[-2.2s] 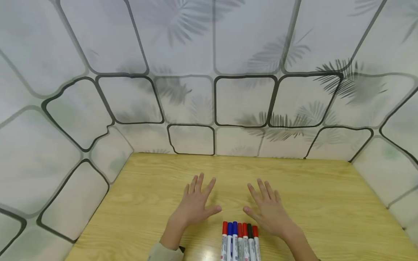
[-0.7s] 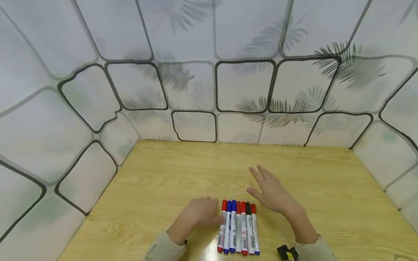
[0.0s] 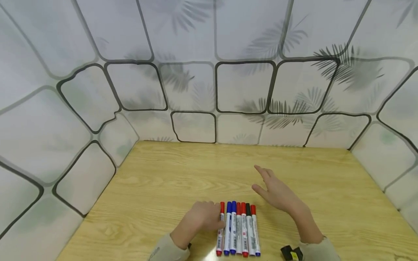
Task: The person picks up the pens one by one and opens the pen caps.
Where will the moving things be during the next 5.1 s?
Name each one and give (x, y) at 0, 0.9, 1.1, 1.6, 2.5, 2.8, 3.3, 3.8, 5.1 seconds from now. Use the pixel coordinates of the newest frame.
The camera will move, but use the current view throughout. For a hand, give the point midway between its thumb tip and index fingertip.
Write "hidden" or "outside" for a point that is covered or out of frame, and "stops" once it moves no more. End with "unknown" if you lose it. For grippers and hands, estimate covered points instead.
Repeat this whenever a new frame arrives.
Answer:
red whiteboard marker: (221, 229) (215, 211) (214, 211) (214, 199) (235, 184) (236, 185) (236, 185) (237, 181) (205, 167)
red marker cap: (222, 207) (222, 206) (221, 206) (225, 193) (247, 184) (248, 185) (248, 187) (248, 181) (278, 163)
left hand: (218, 221) (212, 213) (211, 212) (214, 201) (233, 185) (234, 185) (234, 185) (233, 182) (200, 171)
right hand: (253, 175) (256, 175) (256, 175) (255, 175) (245, 186) (243, 189) (246, 191) (245, 182) (278, 163)

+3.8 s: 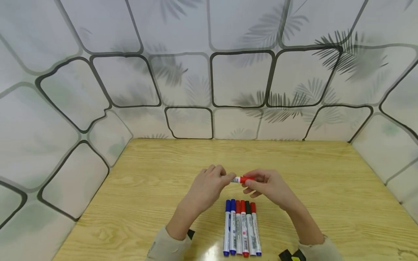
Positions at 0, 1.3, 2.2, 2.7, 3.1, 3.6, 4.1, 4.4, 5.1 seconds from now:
red whiteboard marker: (235, 179) (201, 165) (207, 166) (213, 168) (213, 168) (210, 166) (205, 164) (199, 162) (191, 159)
red marker cap: (247, 180) (278, 161) (275, 162) (275, 162) (274, 163) (274, 162) (273, 164) stops
left hand: (231, 181) (196, 171) (201, 171) (207, 172) (210, 172) (207, 170) (203, 168) (197, 166) (189, 164)
right hand: (244, 181) (278, 161) (277, 162) (277, 162) (276, 162) (276, 162) (274, 164) stops

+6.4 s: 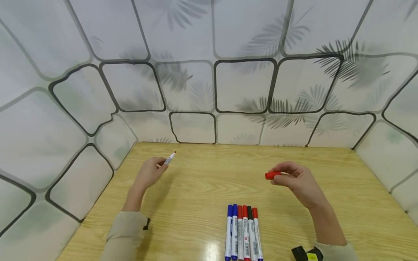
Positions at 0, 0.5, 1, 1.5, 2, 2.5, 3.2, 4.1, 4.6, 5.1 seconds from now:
red whiteboard marker: (168, 160) (162, 161) (155, 164) (152, 164) (154, 162) (150, 161) (149, 163) (153, 164) stops
red marker cap: (272, 175) (274, 176) (277, 175) (277, 172) (275, 171) (274, 171) (274, 171) (275, 171) (282, 168) (297, 167)
left hand: (168, 163) (162, 164) (154, 168) (151, 168) (153, 168) (152, 167) (153, 166) (156, 160) (161, 160) (169, 162)
right hand: (273, 174) (275, 176) (276, 174) (275, 168) (276, 170) (275, 171) (275, 171) (276, 170) (281, 166) (297, 164)

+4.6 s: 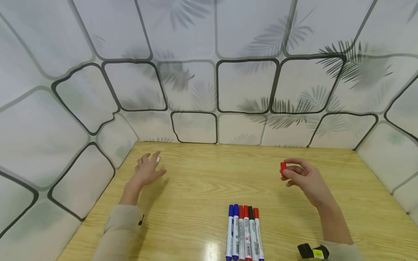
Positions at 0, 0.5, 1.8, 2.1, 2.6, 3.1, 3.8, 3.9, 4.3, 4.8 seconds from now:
red marker cap: (283, 169) (298, 168) (313, 178) (314, 179) (315, 182) stops
left hand: (162, 160) (170, 161) (190, 172) unknown
right hand: (283, 166) (298, 165) (313, 177) (313, 179) (315, 181) (315, 182) (316, 181) (316, 179) (310, 171) (286, 170)

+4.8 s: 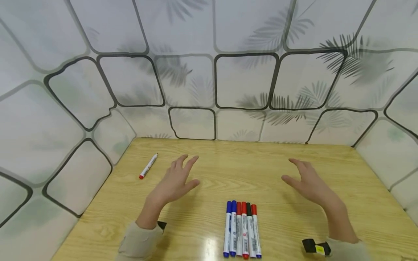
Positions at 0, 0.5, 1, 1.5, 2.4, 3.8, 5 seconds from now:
blue whiteboard marker: (227, 229) (227, 229) (227, 229) (227, 229) (227, 229) (225, 227) (218, 181)
left hand: (198, 169) (211, 174) (222, 188) (229, 206) (231, 220) (229, 219) (222, 174)
right hand: (285, 167) (272, 174) (268, 178) stops

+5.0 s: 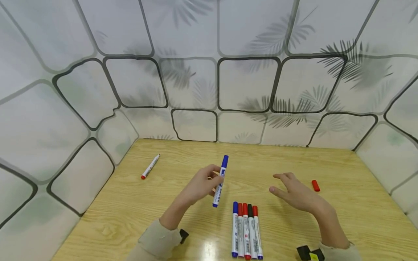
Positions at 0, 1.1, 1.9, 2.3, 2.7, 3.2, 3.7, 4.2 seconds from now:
blue whiteboard marker: (220, 181) (240, 173) (241, 178) stops
left hand: (224, 175) (239, 175) (239, 178) (240, 179) (240, 176) stops
right hand: (270, 183) (260, 172) (248, 183) (248, 185) (251, 181) (250, 180) (250, 181) (250, 184)

